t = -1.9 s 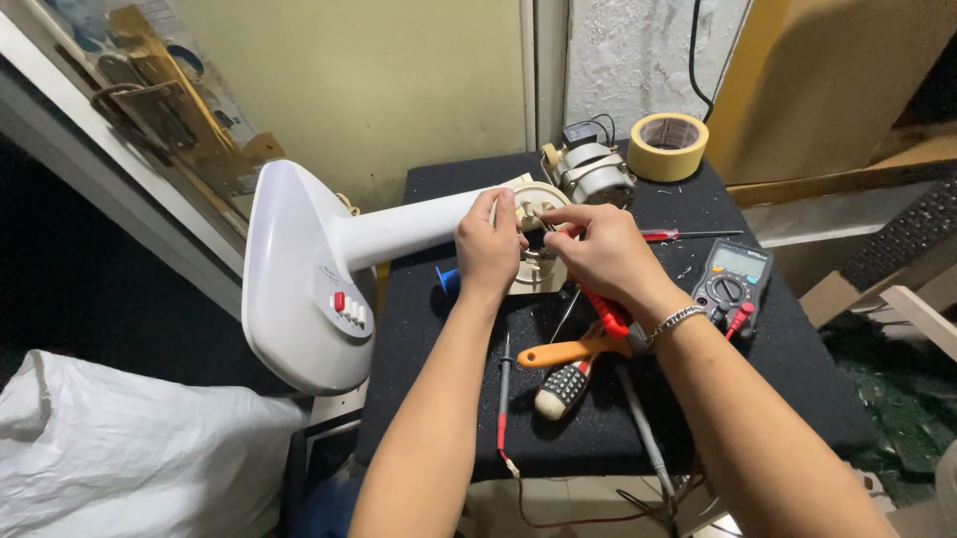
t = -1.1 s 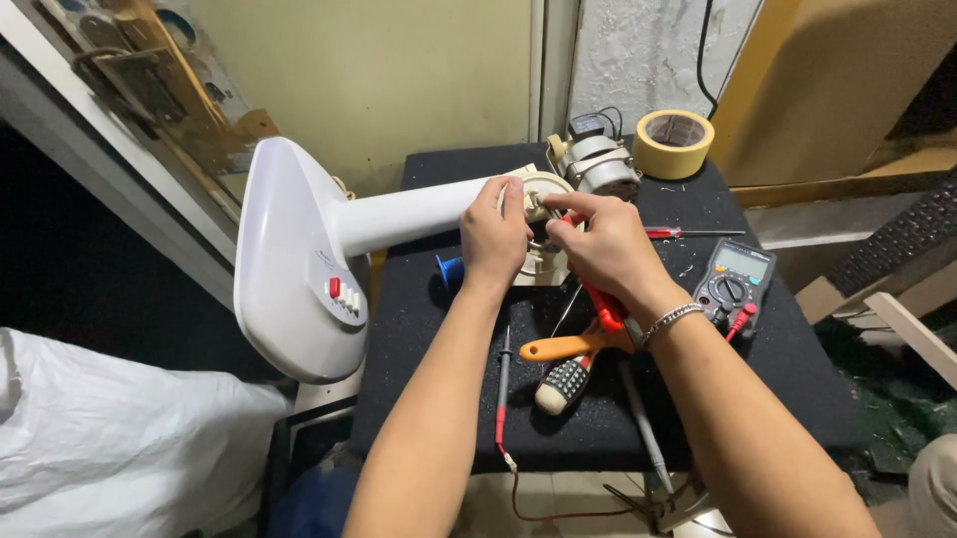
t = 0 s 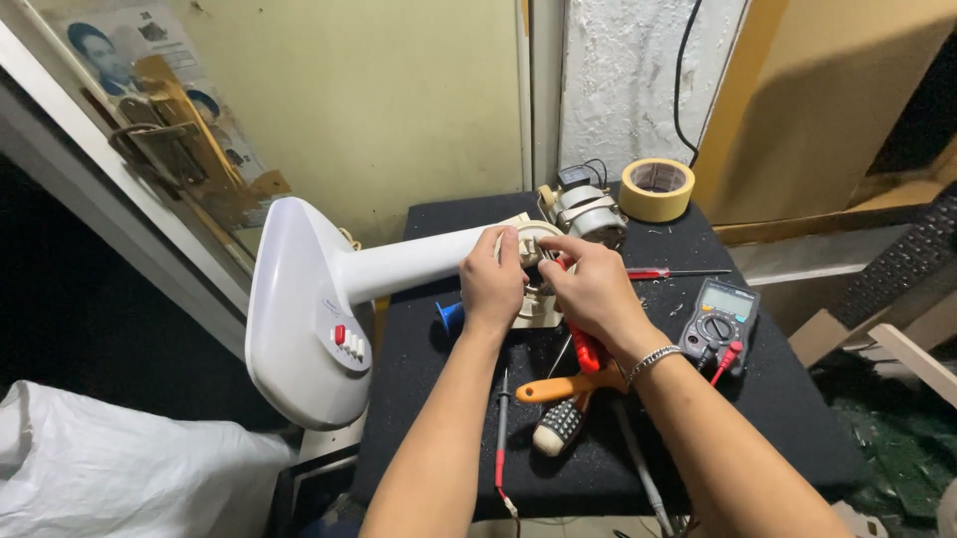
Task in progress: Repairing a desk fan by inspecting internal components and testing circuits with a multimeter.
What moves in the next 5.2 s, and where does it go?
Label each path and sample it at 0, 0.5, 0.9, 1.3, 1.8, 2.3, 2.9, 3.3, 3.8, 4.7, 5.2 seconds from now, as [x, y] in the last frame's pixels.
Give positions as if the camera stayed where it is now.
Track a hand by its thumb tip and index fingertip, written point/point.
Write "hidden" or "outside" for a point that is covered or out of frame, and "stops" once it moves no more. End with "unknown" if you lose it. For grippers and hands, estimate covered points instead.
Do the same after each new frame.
red utility knife: [567, 272] [576, 276] [570, 273] [627, 227] [581, 266] [595, 313] [595, 313] hidden hidden hidden [608, 307]
orange-handled paintbrush: [576, 386] [576, 386] [576, 386] [576, 386] [576, 386] [583, 424] [576, 287] [595, 210] [560, 252] [581, 248] [557, 325]
left hand: [510, 233]/[521, 234] [512, 232]/[523, 234] [508, 233]/[519, 234] [507, 228]/[508, 218] [485, 223]/[475, 215] [456, 218]/[491, 225] [481, 212]/[506, 221] [497, 217]/[519, 237] [465, 210]/[490, 207] [443, 215]/[466, 209] [440, 215]/[465, 209]
right hand: [548, 270]/[537, 249] [550, 272]/[539, 252] [549, 271]/[537, 247] [606, 236]/[618, 204] [570, 307]/[569, 300] [589, 417]/[577, 401] [570, 286]/[570, 281] [575, 216]/[572, 205] [526, 254]/[523, 246] [568, 231]/[579, 254] [581, 271]/[590, 258]

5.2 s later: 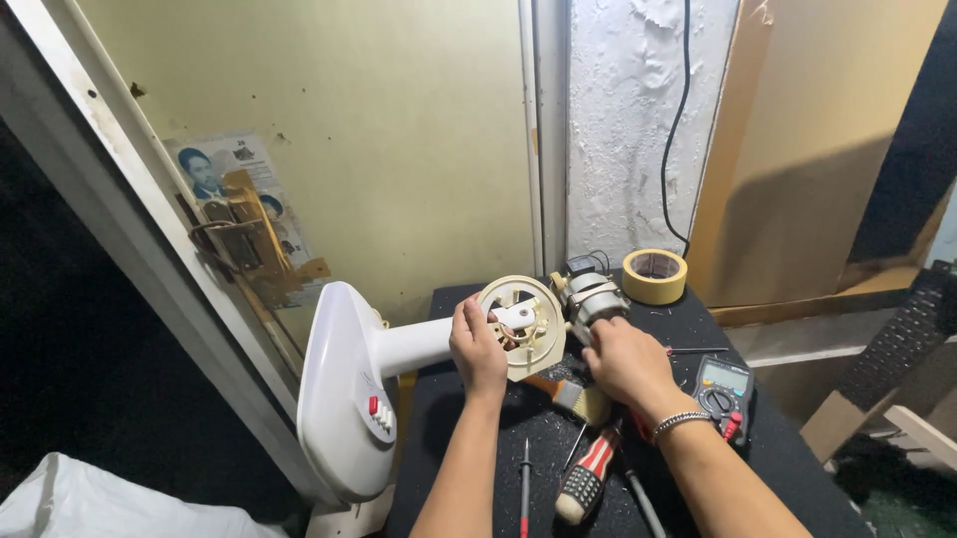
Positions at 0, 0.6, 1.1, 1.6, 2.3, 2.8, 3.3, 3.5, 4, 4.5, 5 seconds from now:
red utility knife: [616, 386] [592, 345] stops
left hand: [465, 303]/[486, 297] [515, 308]/[518, 310] [521, 317]/[529, 320] [525, 315]/[539, 328] stops
right hand: [591, 353]/[598, 341] [570, 333]/[567, 315] [561, 349]/[569, 331] [559, 343]/[552, 328] stops

